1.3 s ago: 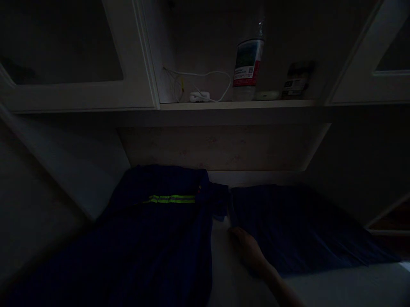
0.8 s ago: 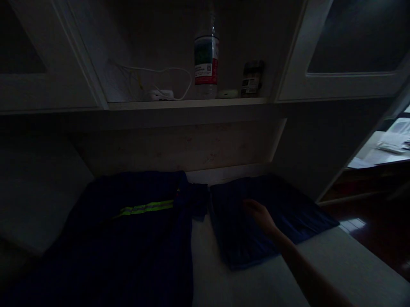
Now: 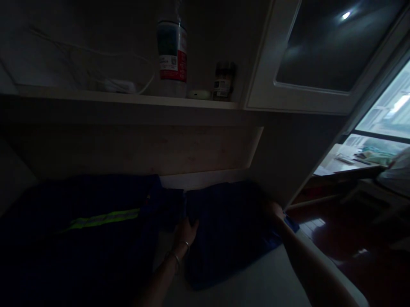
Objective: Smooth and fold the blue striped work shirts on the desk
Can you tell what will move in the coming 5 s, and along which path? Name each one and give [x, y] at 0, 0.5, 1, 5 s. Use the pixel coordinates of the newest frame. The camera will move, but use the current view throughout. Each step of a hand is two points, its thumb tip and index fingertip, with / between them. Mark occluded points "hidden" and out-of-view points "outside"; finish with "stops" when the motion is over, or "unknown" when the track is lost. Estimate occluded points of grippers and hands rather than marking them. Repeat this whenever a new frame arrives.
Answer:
blue work shirt with green stripe and chest logo: [229, 232] [242, 252] [244, 257] [140, 267]
left hand: [196, 221]/[193, 221] outside [205, 240]/[197, 229] [83, 233]/[90, 221]
right hand: [262, 202]/[263, 203] [272, 198]/[271, 199] [268, 216]/[269, 213] unknown

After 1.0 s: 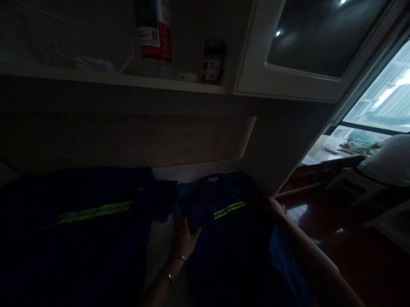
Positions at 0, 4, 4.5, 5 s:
blue work shirt with green stripe and chest logo: [234, 240] [130, 255] [158, 237] [154, 230]
left hand: [198, 227]/[190, 218] [68, 226]/[77, 214] [125, 245]/[131, 228] [127, 243]/[131, 228]

